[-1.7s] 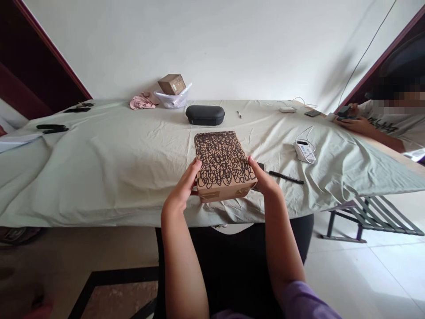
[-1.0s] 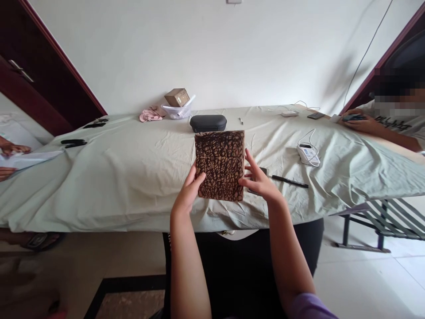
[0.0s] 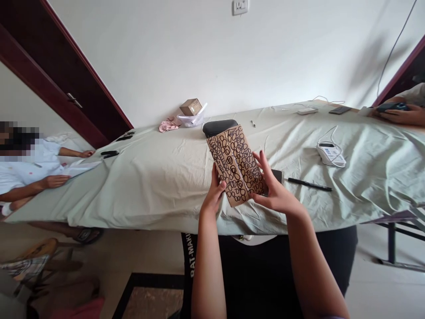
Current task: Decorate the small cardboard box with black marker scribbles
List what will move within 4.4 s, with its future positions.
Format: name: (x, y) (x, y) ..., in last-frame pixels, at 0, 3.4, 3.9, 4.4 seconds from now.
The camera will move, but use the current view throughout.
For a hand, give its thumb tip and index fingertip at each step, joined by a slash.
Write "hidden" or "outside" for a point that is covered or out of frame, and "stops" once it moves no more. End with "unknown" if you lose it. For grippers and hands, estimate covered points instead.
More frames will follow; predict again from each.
scribbled cardboard box: (236, 165) (268, 177) (256, 172) (266, 162)
left hand: (226, 180)/(218, 162) (234, 196)/(226, 161) (223, 182)/(223, 164) (240, 189)/(228, 161)

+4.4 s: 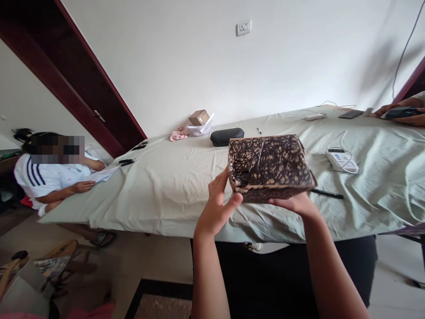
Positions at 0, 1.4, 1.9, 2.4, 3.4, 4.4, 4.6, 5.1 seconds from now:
scribbled cardboard box: (269, 168) (234, 179) stops
black marker: (325, 193) (305, 188) (309, 181) (303, 176) (249, 172) (316, 180) (341, 179) (330, 182)
left hand: (244, 193)/(232, 168) (243, 191)/(216, 170) (243, 190)/(216, 170) (249, 192)/(220, 171) stops
right hand: (271, 202)/(268, 184) (298, 187)/(301, 180) (308, 180)/(303, 167) (290, 165)/(292, 171) (240, 163)/(240, 164) (294, 163)/(296, 165) (324, 177)/(324, 167) (327, 185)/(324, 170)

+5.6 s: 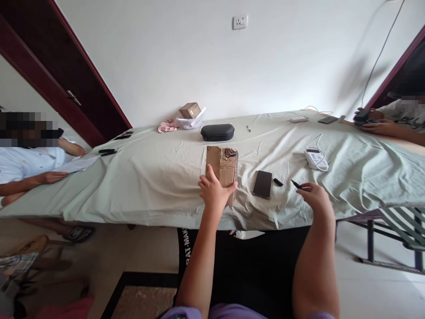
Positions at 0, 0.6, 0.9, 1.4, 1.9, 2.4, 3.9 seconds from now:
black marker: (299, 187) (291, 190) (286, 187) (281, 181) (285, 186) (280, 179) hidden
right hand: (297, 192)/(299, 190) (293, 194)/(291, 192) (288, 191)/(286, 188) (280, 183)/(282, 179) (274, 177)/(281, 175) (280, 183)/(280, 178) (287, 163)/(283, 175)

